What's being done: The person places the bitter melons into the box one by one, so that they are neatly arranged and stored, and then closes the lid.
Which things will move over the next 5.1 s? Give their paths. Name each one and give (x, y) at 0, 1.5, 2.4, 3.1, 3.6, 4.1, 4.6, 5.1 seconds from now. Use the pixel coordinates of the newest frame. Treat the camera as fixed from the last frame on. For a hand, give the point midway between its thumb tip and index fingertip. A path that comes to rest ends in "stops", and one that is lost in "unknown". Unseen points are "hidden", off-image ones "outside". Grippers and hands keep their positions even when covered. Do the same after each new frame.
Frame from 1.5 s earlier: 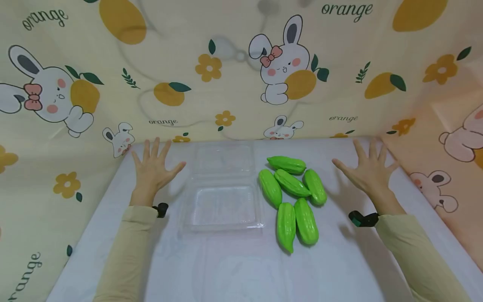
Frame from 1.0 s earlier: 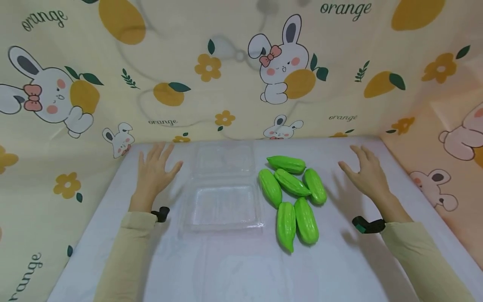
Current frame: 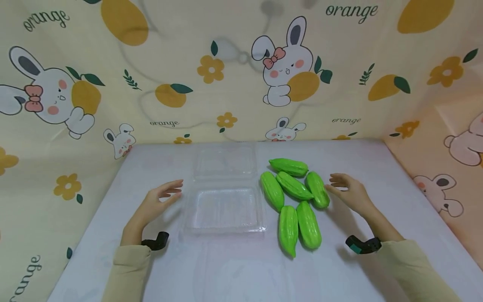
green bitter melon: (318, 190) (321, 182) (298, 181) (279, 185) (268, 189) (254, 193) (242, 196) (229, 199)
left hand: (187, 187) (195, 200) stops
right hand: (332, 179) (330, 181) (307, 179) (290, 184) (279, 188) (264, 193) (250, 197) (238, 199)

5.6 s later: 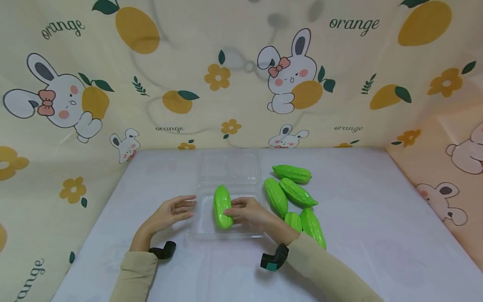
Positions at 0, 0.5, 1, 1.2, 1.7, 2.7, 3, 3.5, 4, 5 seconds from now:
green bitter melon: (223, 207) (214, 210) (208, 211) (207, 212) stops
right hand: (231, 208) (222, 211) (216, 211) (215, 211) (215, 214) (225, 214) (230, 214) (240, 217) (249, 217) (284, 208)

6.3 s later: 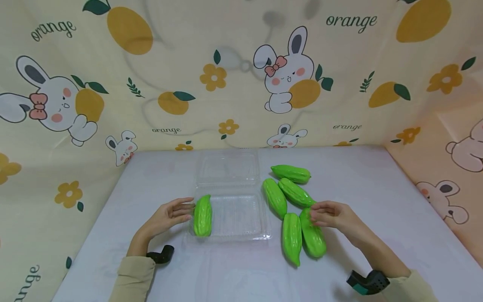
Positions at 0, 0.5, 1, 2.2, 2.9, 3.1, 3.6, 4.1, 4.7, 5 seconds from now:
green bitter melon: (312, 233) (312, 233) (312, 233) (316, 233) (319, 233) (319, 232) (315, 227) (306, 221) (296, 218) (289, 216)
right hand: (316, 211) (324, 214) (322, 221) (322, 224) (325, 222) (324, 221) (320, 217) (313, 211) (304, 208) (297, 206)

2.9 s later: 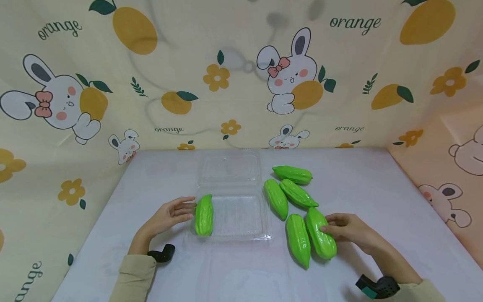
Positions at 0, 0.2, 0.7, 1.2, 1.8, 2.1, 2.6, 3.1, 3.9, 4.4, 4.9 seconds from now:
green bitter melon: (321, 234) (321, 232) (316, 227) (308, 221) (298, 219) (292, 217) (281, 216) (273, 215) (260, 215) (250, 214) (244, 214)
right hand: (326, 224) (326, 223) (321, 218) (315, 212) (305, 209) (299, 207) (288, 206) (280, 205) (267, 205) (258, 204) (251, 203)

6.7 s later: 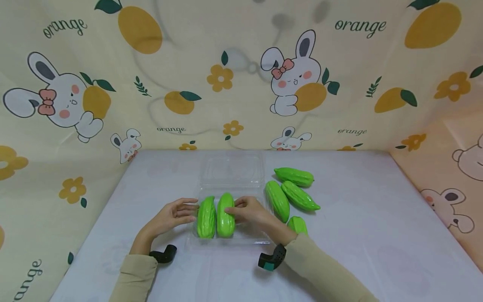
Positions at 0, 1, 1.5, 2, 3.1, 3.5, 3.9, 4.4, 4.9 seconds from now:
right hand: (233, 209) (233, 212) (237, 212) (241, 213) (253, 214) (260, 214) (266, 216) (278, 215) (291, 212)

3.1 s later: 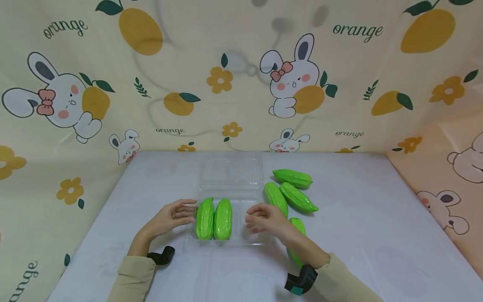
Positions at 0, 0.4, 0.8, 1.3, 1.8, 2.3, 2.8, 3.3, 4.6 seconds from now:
right hand: (251, 215) (259, 215) (265, 218) (276, 216) (289, 213) (300, 213) (308, 215) (311, 220) (304, 231)

